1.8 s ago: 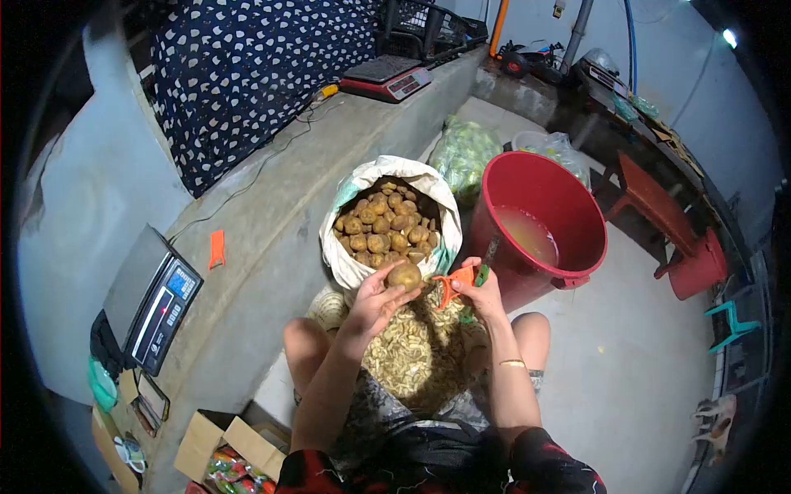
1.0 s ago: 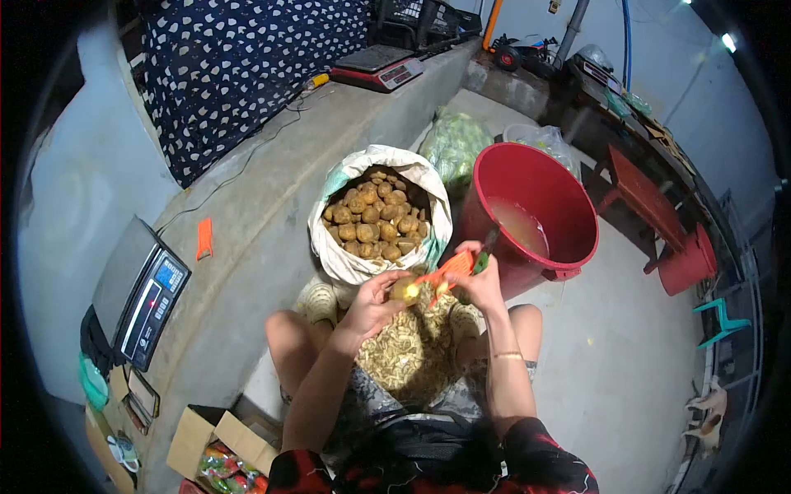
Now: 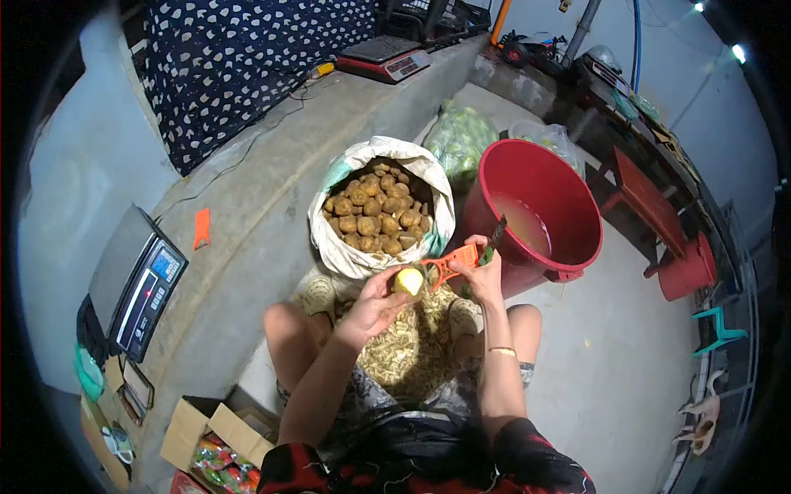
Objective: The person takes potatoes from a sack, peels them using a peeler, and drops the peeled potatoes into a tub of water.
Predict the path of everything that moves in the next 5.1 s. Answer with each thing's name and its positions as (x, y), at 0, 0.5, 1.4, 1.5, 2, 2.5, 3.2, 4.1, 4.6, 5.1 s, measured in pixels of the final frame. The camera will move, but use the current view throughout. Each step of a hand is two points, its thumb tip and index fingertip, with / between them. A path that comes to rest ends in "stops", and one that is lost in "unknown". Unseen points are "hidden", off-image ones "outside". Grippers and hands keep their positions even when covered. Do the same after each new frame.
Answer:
orange peeler: (454, 262) (454, 262) (458, 262) (455, 267) (452, 262) (452, 262) (451, 266) (445, 265) (445, 269) (437, 263)
green-handled knife: (488, 252) (487, 251) (491, 249) (491, 252) (487, 249) (486, 250) (488, 254) (479, 252) (481, 254) (469, 255)
round potato: (408, 282) (409, 285) (409, 298) (405, 286) (407, 289) (411, 288) (408, 285) (410, 289) (409, 284) (392, 288)
left hand: (410, 297)/(410, 268) (411, 301)/(410, 269) (405, 314)/(415, 280) (405, 303)/(410, 268) (408, 304)/(411, 270) (410, 301)/(413, 272) (409, 298)/(413, 271) (412, 304)/(411, 271) (406, 296)/(410, 269) (381, 270)/(387, 276)
right hand: (449, 263)/(465, 246) (449, 261)/(466, 244) (453, 262)/(467, 246) (450, 270)/(465, 249) (447, 261)/(463, 245) (445, 267)/(461, 248) (447, 267)/(462, 248) (442, 266)/(458, 246) (441, 270)/(458, 248) (430, 263)/(448, 246)

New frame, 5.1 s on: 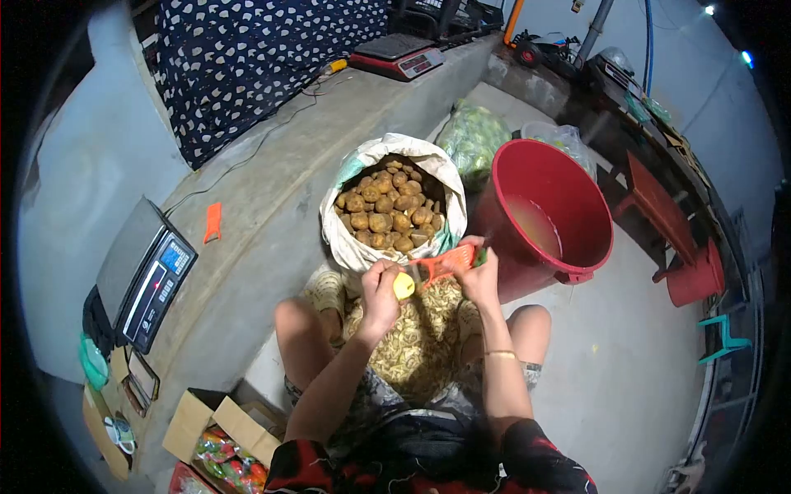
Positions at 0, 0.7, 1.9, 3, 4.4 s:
orange peeler: (449, 262) (444, 268) (448, 269) (532, 260) (512, 257)
green-handled knife: (481, 254) (478, 261) (483, 258) (561, 261) (540, 248)
round potato: (403, 285) (402, 284) (409, 288) (474, 281) hidden
left hand: (392, 267)/(399, 273) (394, 271)/(404, 274) (397, 271)/(402, 274) (470, 265)/(477, 270) (444, 207)/(439, 202)
right hand: (442, 261)/(461, 245) (441, 266)/(461, 251) (443, 270)/(458, 252) (536, 255)/(549, 241) (511, 255)/(520, 242)

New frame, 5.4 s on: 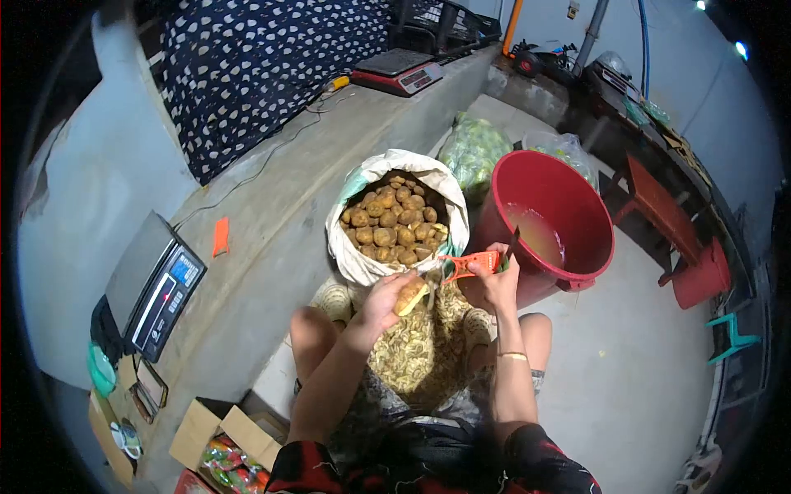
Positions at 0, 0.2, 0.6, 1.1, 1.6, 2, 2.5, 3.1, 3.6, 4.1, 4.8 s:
orange peeler: (472, 264) (444, 279) (449, 280) (457, 272) (435, 299) (455, 274) (437, 296) (447, 282) (473, 284) (492, 274) (449, 285)
green-handled knife: (504, 261) (472, 272) (480, 272) (489, 265) (461, 288) (488, 267) (465, 283) (478, 270) (505, 275) (518, 268) (481, 276)
oblong potato: (410, 296) (404, 304) (403, 304) (409, 312) (408, 308) (410, 313) (408, 307) (413, 299) (420, 238) (425, 234) (416, 287)
left hand: (409, 272)/(418, 273) (405, 277)/(413, 279) (401, 281)/(411, 285) (413, 285)/(419, 291) (408, 281)/(416, 286) (413, 287)/(417, 297) (405, 280)/(414, 285) (408, 283)/(415, 292) (408, 235)/(415, 235) (433, 236)/(428, 225) (409, 271)/(425, 270)
right hand: (470, 263)/(486, 254) (443, 278)/(459, 261) (447, 281)/(461, 265) (453, 269)/(467, 256) (431, 300)/(444, 282) (455, 271)/(470, 260) (437, 293)/(450, 276) (445, 280)/(460, 262) (471, 284)/(485, 266) (489, 275)/(505, 258) (448, 287)/(460, 269)

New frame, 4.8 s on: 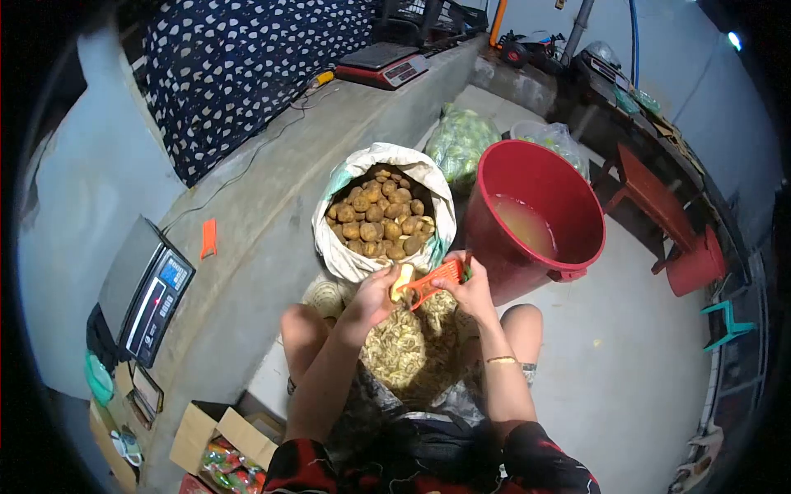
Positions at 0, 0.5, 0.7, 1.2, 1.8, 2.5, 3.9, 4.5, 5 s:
orange peeler: (435, 279) (453, 260) (430, 287) (448, 267) (429, 282) (440, 278) (437, 274) (417, 293) (436, 269)
green-handled knife: (467, 269) (487, 254) (460, 279) (486, 260) (463, 267) (474, 265) (467, 266) (435, 274) (471, 258)
oblong potato: (402, 282) (399, 299) (400, 295) (400, 292) (396, 296) (398, 303) (393, 286) (384, 285) (396, 293)
left hand: (395, 266)/(410, 264) (395, 282)/(407, 287) (398, 276)/(411, 280) (394, 272)/(409, 275) (391, 278)/(397, 282) (398, 284)/(402, 288) (376, 274)/(385, 277) (360, 269)/(359, 262) (374, 277)/(373, 270)
right hand: (434, 281)/(446, 262) (455, 256)/(469, 244) (430, 282)/(442, 264) (449, 265)/(464, 251) (430, 279)/(442, 262) (438, 274)/(452, 258) (440, 272)/(450, 257) (425, 286)/(431, 267) (437, 262)/(450, 250)

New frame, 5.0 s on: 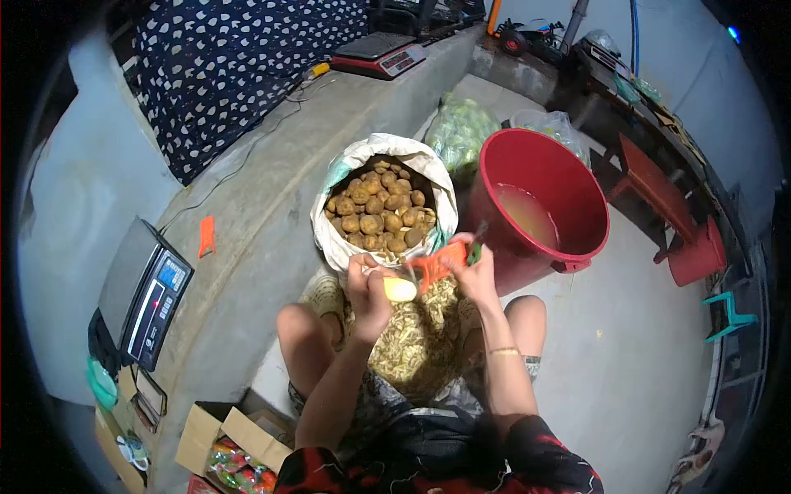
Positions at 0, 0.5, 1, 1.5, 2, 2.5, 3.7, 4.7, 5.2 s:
orange peeler: (439, 263) (442, 264) (451, 259) (463, 259) (536, 260) (535, 258) (505, 252) (448, 271) (454, 268)
green-handled knife: (475, 251) (479, 254) (488, 252) (509, 250) (562, 254) (563, 252) (538, 245) (481, 259) (488, 256)
oblong potato: (398, 289) (399, 285) (400, 286) (393, 286) (505, 195) hidden hidden hidden hidden
round potato: hidden hidden hidden hidden hidden hidden (427, 207) (400, 293) (409, 291)
left hand: (375, 272)/(374, 265) (385, 274)/(381, 267) (385, 274)/(379, 270) (386, 266)/(393, 269) (489, 197)/(500, 197) (443, 226)/(434, 214) (429, 203)/(426, 196) (400, 306)/(402, 278) (403, 307)/(408, 278)
right hand: (440, 256)/(453, 243) (447, 259)/(459, 245) (454, 254)/(466, 244) (471, 252)/(485, 239) (546, 248)/(548, 236) (543, 247)/(547, 239) (509, 244)/(519, 235) (444, 274)/(458, 257) (449, 271)/(464, 251)

